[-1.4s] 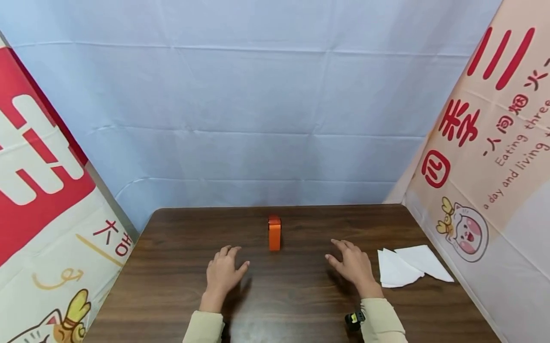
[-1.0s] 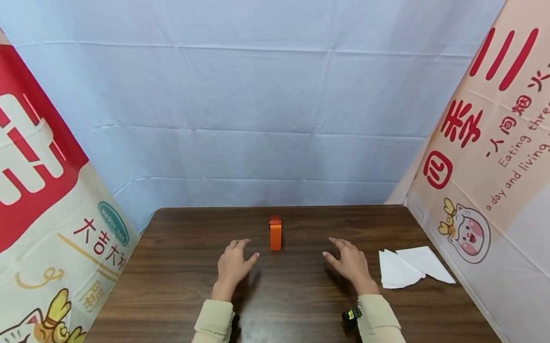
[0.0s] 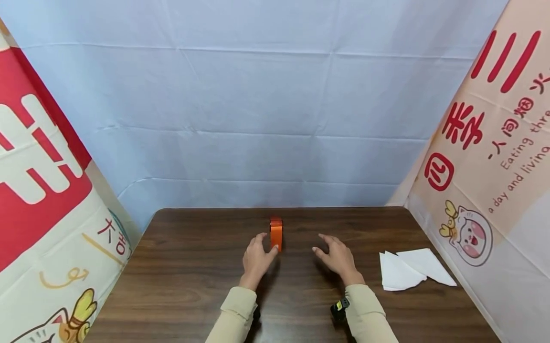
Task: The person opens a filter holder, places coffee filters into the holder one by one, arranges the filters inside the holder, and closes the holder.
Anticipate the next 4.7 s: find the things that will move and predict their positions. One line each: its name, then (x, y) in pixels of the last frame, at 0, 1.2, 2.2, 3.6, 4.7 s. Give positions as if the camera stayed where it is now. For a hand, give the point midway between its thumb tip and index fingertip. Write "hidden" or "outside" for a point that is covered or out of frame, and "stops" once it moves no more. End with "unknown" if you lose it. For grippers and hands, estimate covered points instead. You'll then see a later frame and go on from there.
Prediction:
orange filter holder with hinged lid: (276, 233) (276, 231) (275, 230) (271, 227) (279, 244)
left hand: (279, 240) (284, 236) (283, 237) (273, 235) (275, 251)
right hand: (322, 241) (309, 238) (306, 238) (307, 233) (312, 248)

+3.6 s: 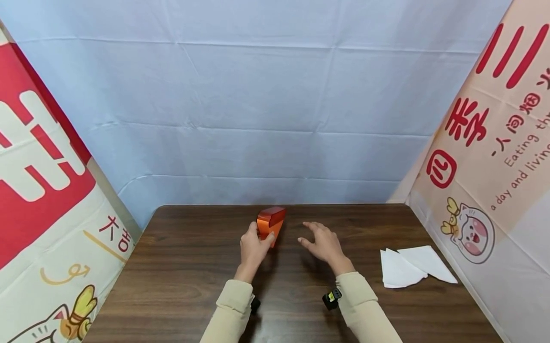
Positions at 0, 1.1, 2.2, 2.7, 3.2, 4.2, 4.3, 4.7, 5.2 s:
orange filter holder with hinged lid: (272, 224) (279, 241) (278, 258) stops
left hand: (273, 231) (275, 248) (270, 259) (269, 257) stops
right hand: (307, 230) (313, 245) (323, 256) (327, 261) (328, 262) (316, 258) (314, 256) (305, 250) (294, 247)

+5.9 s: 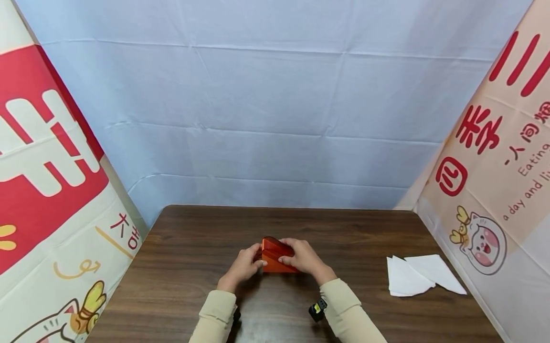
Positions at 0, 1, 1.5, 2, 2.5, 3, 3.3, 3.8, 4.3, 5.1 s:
orange filter holder with hinged lid: (278, 256) (280, 256) (284, 256) (287, 256) stops
left hand: (274, 255) (274, 255) (275, 255) (276, 254) (277, 250) (274, 240) stops
right hand: (285, 249) (290, 248) (300, 247) (313, 246) (318, 247) (320, 247) (324, 249) (332, 253) (334, 254) (359, 257)

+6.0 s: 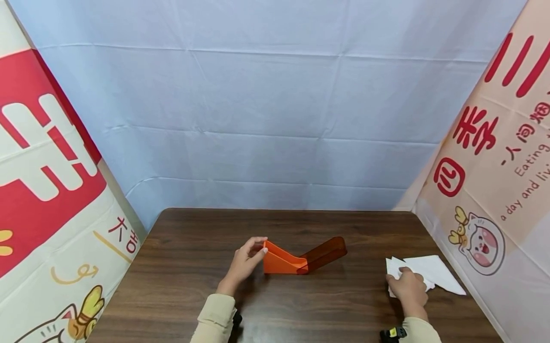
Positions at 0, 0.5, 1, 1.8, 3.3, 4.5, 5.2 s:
white paper coffee filter: (401, 270) (405, 275) (400, 274) (393, 272) (379, 243) (350, 223) (322, 221)
white paper coffee filter: (437, 272) (437, 272) (430, 264) (421, 253) (412, 251) stops
right hand: (401, 272) (422, 284) unknown

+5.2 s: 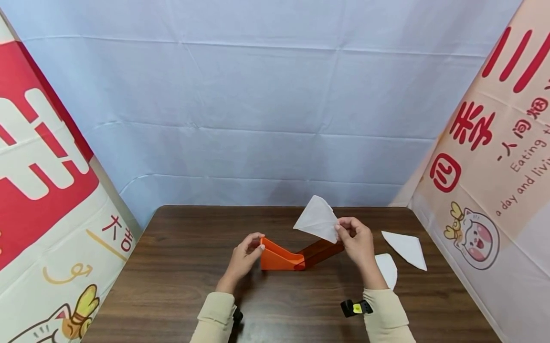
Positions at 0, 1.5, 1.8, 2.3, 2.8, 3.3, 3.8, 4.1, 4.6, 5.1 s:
white paper coffee filter: (318, 219) (291, 239) (286, 242) (282, 246) (279, 248) stops
right hand: (343, 224) (314, 237) (310, 239) (305, 246) (302, 248) (297, 252) (296, 252) (294, 249) (296, 255) (300, 255)

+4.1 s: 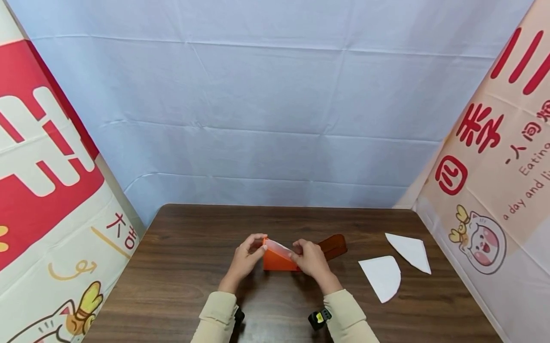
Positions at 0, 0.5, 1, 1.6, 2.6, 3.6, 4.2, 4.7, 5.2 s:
right hand: (297, 250) (299, 256) (302, 256) (320, 249) (346, 249) (366, 260) (381, 267) (392, 274) (391, 279)

